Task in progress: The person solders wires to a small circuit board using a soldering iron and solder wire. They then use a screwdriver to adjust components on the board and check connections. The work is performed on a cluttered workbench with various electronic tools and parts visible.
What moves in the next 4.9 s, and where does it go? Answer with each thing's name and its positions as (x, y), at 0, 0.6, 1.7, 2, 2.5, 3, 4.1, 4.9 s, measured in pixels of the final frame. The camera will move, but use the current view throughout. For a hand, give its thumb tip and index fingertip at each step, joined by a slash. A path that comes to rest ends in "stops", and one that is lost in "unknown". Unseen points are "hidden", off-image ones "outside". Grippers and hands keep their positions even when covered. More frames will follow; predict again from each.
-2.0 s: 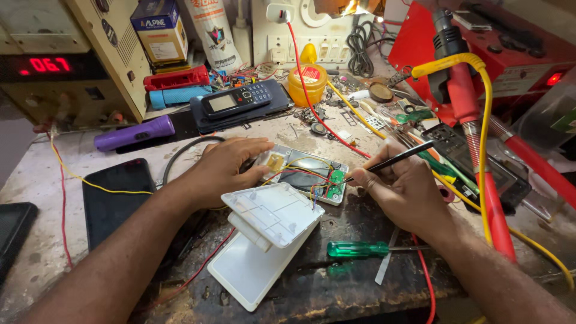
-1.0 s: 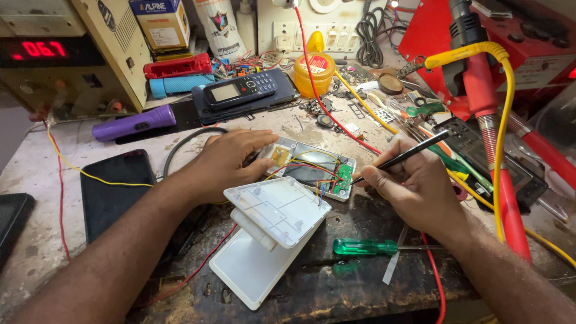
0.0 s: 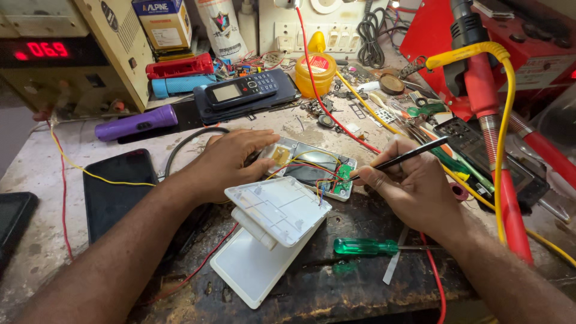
right hand: (363, 173)/(374, 171) (369, 171)/(378, 170) (364, 173)/(372, 171) (364, 173)/(373, 171) (367, 160)/(380, 160) (364, 164)/(377, 162) stops

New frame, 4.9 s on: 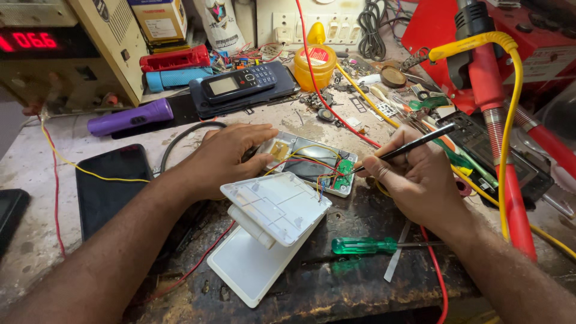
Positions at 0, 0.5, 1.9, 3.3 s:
black tweezers: (402, 149) (404, 150) (414, 147) (407, 163)
left hand: (271, 161)/(274, 132) (270, 161)/(274, 131) (270, 179)/(282, 114) (270, 180)/(283, 120)
right hand: (367, 160)/(380, 160) (368, 162)/(379, 161) (375, 158)/(388, 154) (366, 172)/(382, 167)

